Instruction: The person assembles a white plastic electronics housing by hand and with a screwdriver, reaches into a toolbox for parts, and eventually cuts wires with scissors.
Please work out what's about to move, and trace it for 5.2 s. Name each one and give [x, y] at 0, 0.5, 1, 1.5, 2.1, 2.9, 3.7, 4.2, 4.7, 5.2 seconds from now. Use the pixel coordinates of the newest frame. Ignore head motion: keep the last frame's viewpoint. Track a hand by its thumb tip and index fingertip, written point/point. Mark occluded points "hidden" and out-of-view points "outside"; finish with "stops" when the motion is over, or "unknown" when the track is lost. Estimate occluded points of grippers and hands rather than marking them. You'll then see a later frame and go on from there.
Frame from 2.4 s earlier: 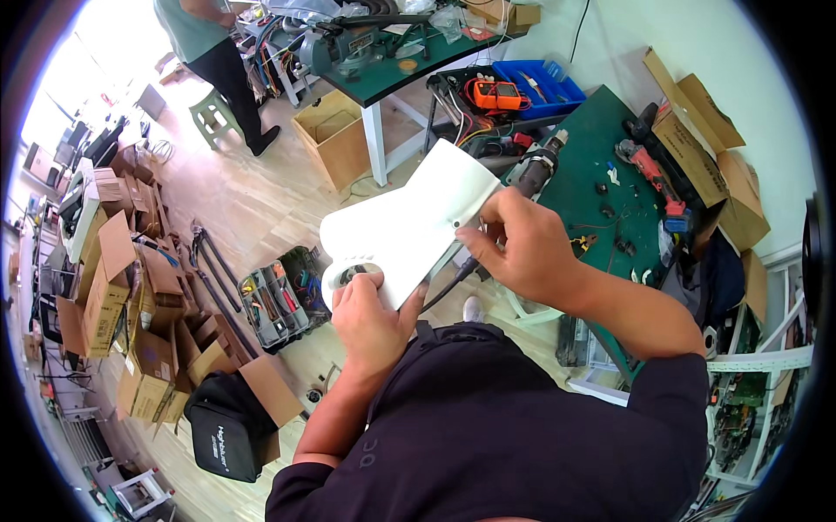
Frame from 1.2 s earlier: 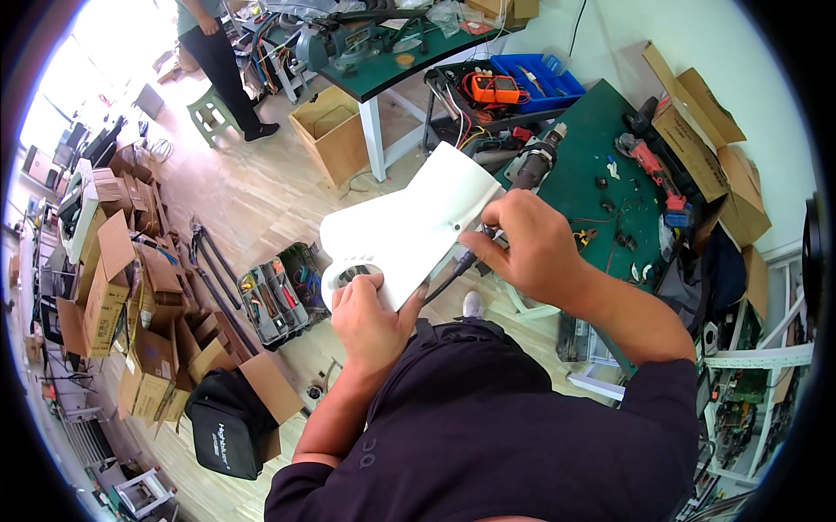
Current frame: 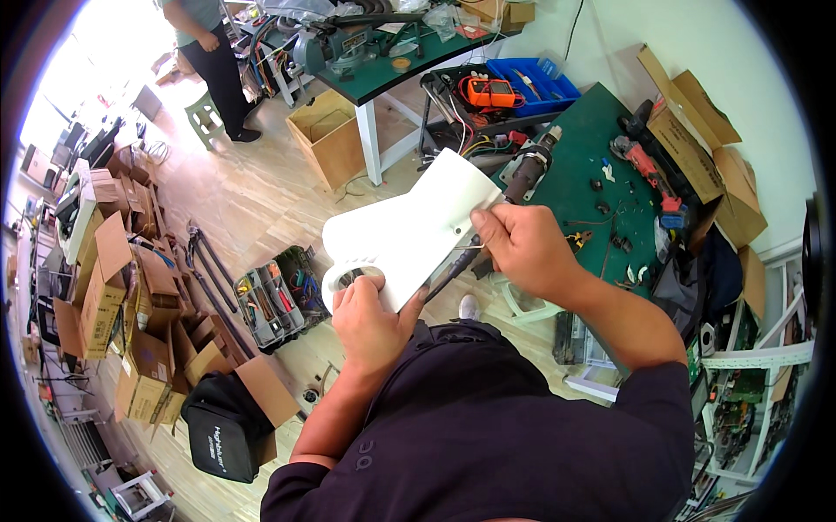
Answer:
white plastic electronics housing: [406, 231] [406, 227] [408, 222] [406, 246] [397, 246] [404, 253] [368, 274] [372, 277] stops
small metal hex key: [472, 247] [464, 243] hidden hidden [459, 270] [468, 260] [434, 286] [434, 272] [444, 281] [435, 290]
left hand: [420, 293]/[383, 286] [418, 289]/[381, 283] [423, 298]/[386, 289] [425, 294]/[389, 287] [417, 291]/[381, 292] [424, 298]/[388, 302] [390, 312]/[360, 321] [397, 320]/[362, 319] [406, 319]/[372, 324] [402, 319]/[369, 322]
right hand: [470, 234]/[487, 237] [467, 257]/[492, 273] [478, 255]/[499, 253] [472, 240]/[478, 250] [464, 280]/[480, 266] [471, 237]/[474, 252] [436, 294]/[447, 283] [434, 256]/[444, 263] [446, 265]/[458, 262] [434, 289]/[457, 284]

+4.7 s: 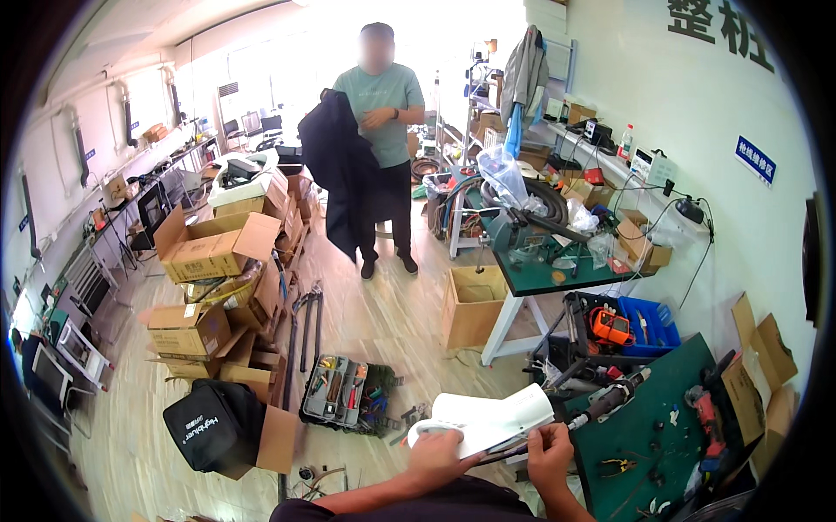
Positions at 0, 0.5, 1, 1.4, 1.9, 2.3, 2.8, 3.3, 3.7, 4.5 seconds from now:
right hand: [532, 430]/[539, 433] [514, 443]/[529, 448] [521, 437]/[528, 448] [524, 431]/[528, 438] [529, 439]/[538, 432] [530, 447]/[533, 452] [525, 448]/[533, 458] [527, 445]/[540, 440] [515, 453]/[530, 457] [537, 423]/[530, 438]

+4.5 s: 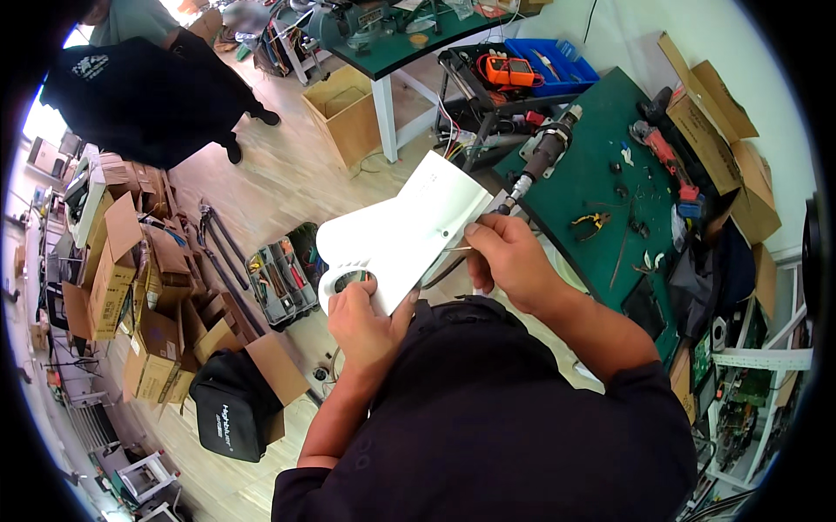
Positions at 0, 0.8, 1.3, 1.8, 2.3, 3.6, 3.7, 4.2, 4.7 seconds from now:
white plastic electronics housing: [402, 235] [413, 239] [420, 239] [416, 244] [418, 245] stops
small metal hex key: [458, 249] [465, 255] [469, 252] [470, 263] [474, 260] [470, 269] stops
left hand: [411, 296]/[374, 289] [416, 296]/[384, 287] [422, 300]/[390, 288] stops
right hand: [466, 228]/[469, 252] [470, 273]/[495, 266] [470, 253]/[486, 255] [471, 279]/[491, 274] [474, 253]/[496, 281] [472, 263]/[489, 280] [473, 261]/[491, 274] [474, 274]/[496, 283] [470, 272]/[494, 284]

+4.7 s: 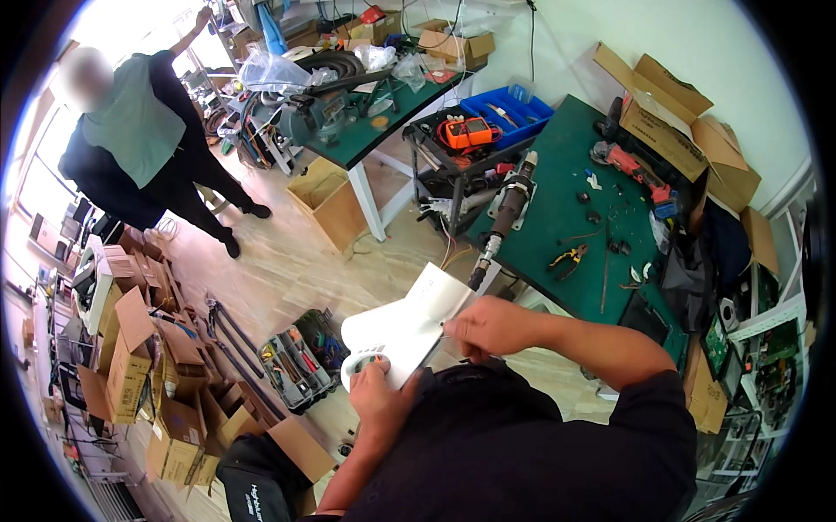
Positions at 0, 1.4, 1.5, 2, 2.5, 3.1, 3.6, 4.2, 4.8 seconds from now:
white plastic electronics housing: [406, 326] [406, 319] [405, 320] [400, 322] [397, 322] [391, 321] [382, 315] [395, 315] [396, 314]
small metal hex key: [444, 335] [448, 330] [447, 327] [446, 327] [446, 326] [442, 316] hidden hidden [434, 324]
left hand: [415, 374]/[386, 368] [423, 368]/[390, 364] [422, 367]/[389, 365] [417, 369]/[385, 365] [418, 364]/[385, 361] [415, 363]/[381, 359] [403, 359]/[370, 356] [410, 366]/[378, 363] [409, 364]/[376, 361]
right hand: [447, 338]/[473, 343] [446, 323]/[470, 348] [445, 319]/[467, 335] [451, 328]/[464, 318] [451, 348]/[475, 332] [440, 324]/[451, 304] [427, 322]/[450, 331] [432, 323]/[453, 306] [434, 346]/[461, 344]

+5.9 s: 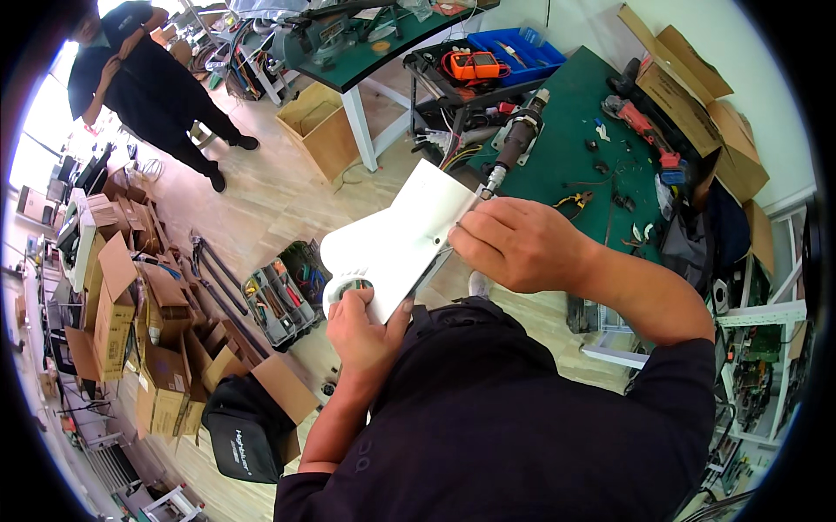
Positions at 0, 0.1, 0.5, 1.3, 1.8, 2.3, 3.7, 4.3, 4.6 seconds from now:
white plastic electronics housing: [398, 241] [398, 239] [394, 236] [400, 234] [389, 234] [395, 237] [405, 244] [413, 241] [424, 245]
left hand: [407, 302]/[371, 296] [407, 301]/[371, 295] [404, 298]/[367, 291] [399, 295]/[368, 293] [397, 294]/[363, 289] [401, 294]/[367, 289] [402, 299]/[374, 301] [419, 302]/[382, 300] [422, 301]/[390, 300]
right hand: [475, 251]/[464, 237] [475, 254]/[466, 242] [468, 257]/[459, 242] [466, 258]/[447, 238] [442, 248]/[454, 248] [444, 255]/[474, 241] [453, 251]/[458, 241] [458, 240]/[472, 241] [474, 247]/[485, 244]

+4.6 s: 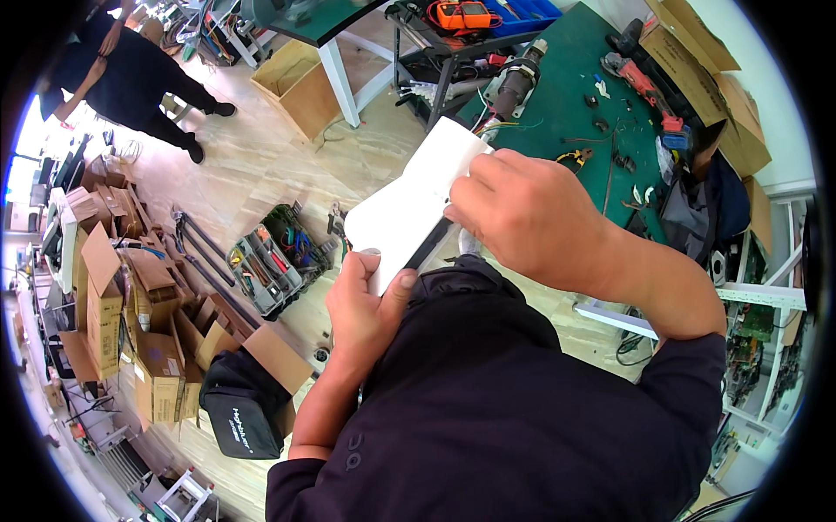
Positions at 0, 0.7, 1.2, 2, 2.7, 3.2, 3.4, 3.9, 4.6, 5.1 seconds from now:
white plastic electronics housing: [411, 207] [402, 210] [411, 205] [406, 207] [408, 199] [383, 195] [377, 189] [374, 191] [375, 207] [346, 244]
small metal hex key: [441, 216] [449, 218] [453, 214] [452, 224] [452, 218] [444, 187] [432, 192] [435, 203] [427, 220] [409, 223]
left hand: [411, 272]/[375, 271] [404, 272]/[363, 269] [402, 270]/[374, 269] [403, 271]/[364, 268] [415, 269]/[373, 264] [402, 264]/[358, 258] [394, 258]/[350, 255] [393, 260]/[348, 255] [397, 272]/[352, 266] [390, 285]/[349, 288]
right hand: [472, 213]/[486, 210] [458, 206]/[484, 214] [484, 210]/[492, 197] [461, 219]/[486, 222] [458, 197]/[479, 218] [438, 189]/[451, 179] [440, 198]/[438, 169] [443, 201]/[470, 222] [452, 223]/[474, 221] [398, 197]/[413, 219]

